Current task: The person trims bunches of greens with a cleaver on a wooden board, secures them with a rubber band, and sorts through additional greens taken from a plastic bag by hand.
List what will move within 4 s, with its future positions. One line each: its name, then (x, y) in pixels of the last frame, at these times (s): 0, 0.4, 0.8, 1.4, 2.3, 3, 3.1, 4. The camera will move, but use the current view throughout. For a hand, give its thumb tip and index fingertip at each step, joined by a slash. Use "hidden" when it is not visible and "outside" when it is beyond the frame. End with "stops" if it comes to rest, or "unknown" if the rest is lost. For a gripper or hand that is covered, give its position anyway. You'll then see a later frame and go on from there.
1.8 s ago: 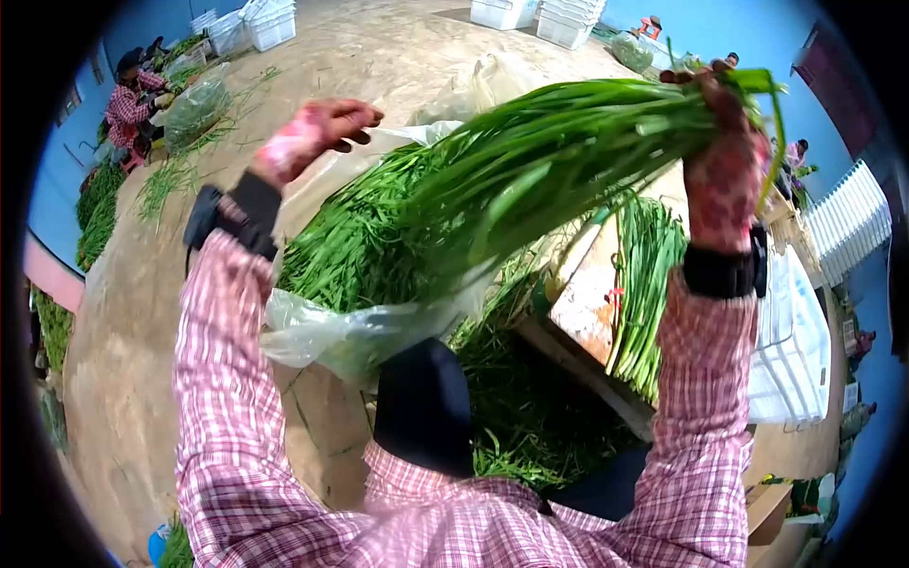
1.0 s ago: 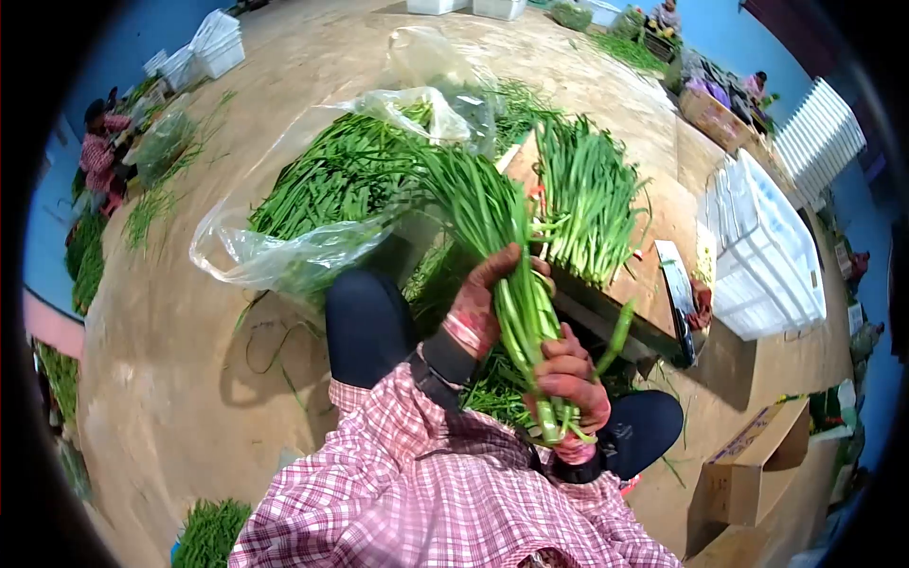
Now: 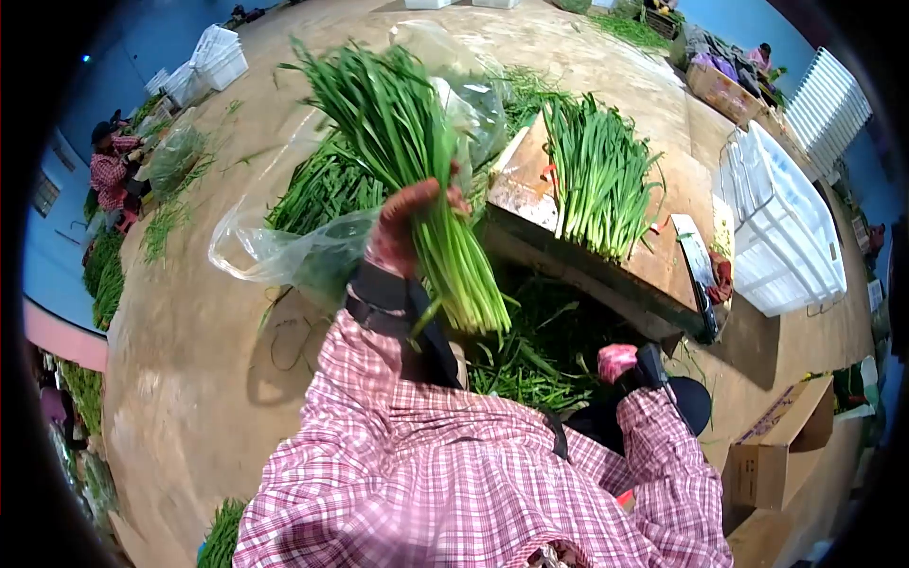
bunch of long leafy greens: (419, 192) (531, 87) (562, 103) (407, 182) (414, 226) (422, 237) (430, 236) (419, 241)
left hand: (429, 185)/(455, 168) (558, 123)/(552, 79) (556, 126)/(552, 106) (387, 168)/(373, 130) (399, 232)/(375, 184) (407, 247)/(383, 206) (417, 254)/(396, 209) (392, 221)/(360, 214)
right hand: (588, 367)/(587, 360) (573, 82)/(548, 63) (551, 116)/(547, 103) (596, 260)/(592, 247) (566, 267)/(568, 264) (555, 256)/(555, 244) (529, 258)/(528, 250) (541, 292)/(531, 288)

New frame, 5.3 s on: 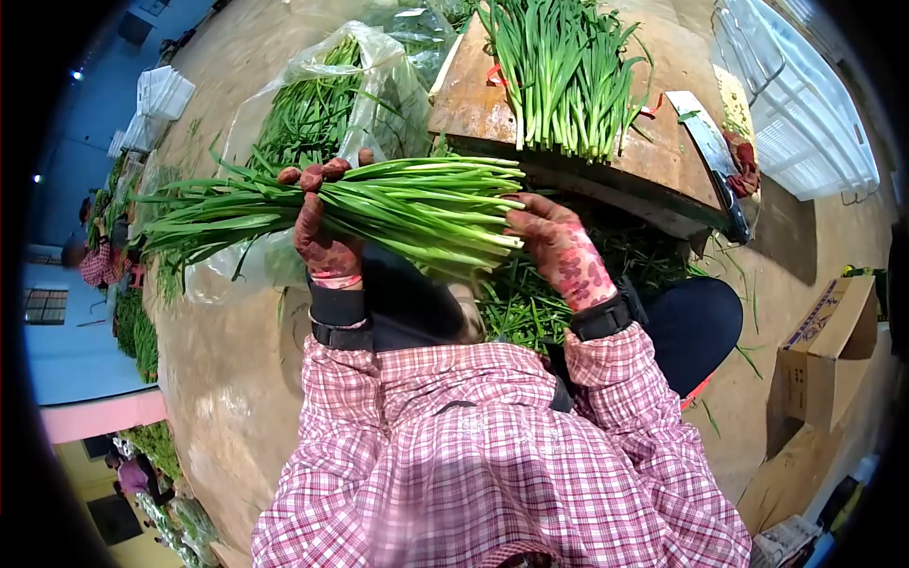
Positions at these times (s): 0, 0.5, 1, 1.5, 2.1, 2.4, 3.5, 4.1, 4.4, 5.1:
bunch of long leafy greens: (341, 206) (343, 219) (352, 223) (328, 220) (333, 214) (342, 194) (360, 190) (330, 193) (351, 195) (363, 199)
left hand: (315, 202)/(286, 176) (313, 225)/(280, 200) (330, 235)/(294, 205) (290, 233)/(257, 208) (292, 215)/(268, 188) (311, 191)/(283, 165) (319, 186)/(299, 156) (288, 191)/(272, 162) (311, 183)/(300, 153) (319, 183)/(311, 153)
right hand: (513, 215)/(503, 201) (537, 214)/(537, 214) (513, 210)/(507, 190) (530, 190)/(527, 180) (565, 193)/(562, 196) (524, 199)/(517, 183) (515, 208)/(509, 195) (582, 179)/(587, 175) (529, 184)/(528, 177) (534, 189)/(531, 176)

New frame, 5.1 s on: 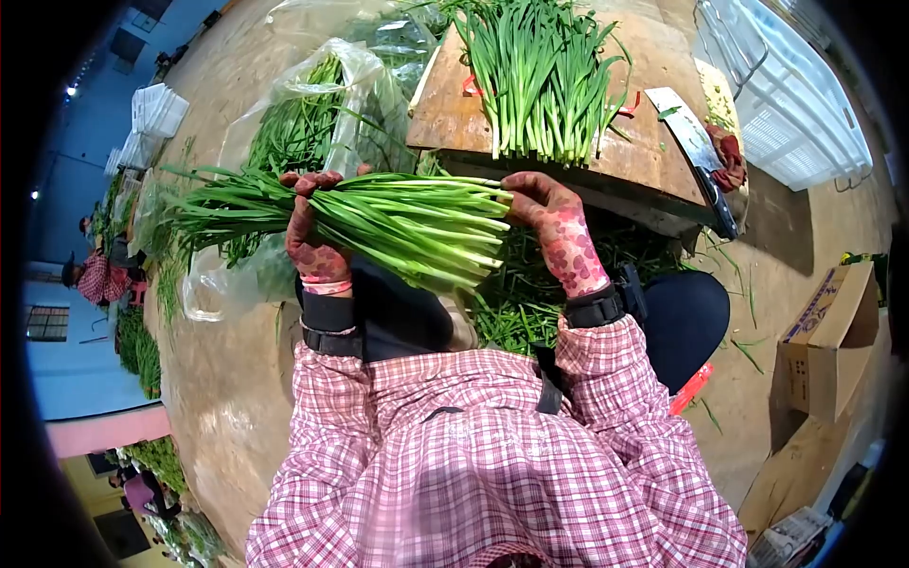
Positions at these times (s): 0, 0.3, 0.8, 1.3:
bunch of long leafy greens: (341, 216) (326, 193) (306, 181) (316, 179)
left hand: (299, 203)/(291, 174) (288, 174)/(295, 158) (281, 157)/(289, 145) (304, 153)/(313, 142)
right hand: (508, 197)/(505, 184) (526, 185)/(522, 175) (539, 209)/(543, 194) (502, 201)/(510, 199)

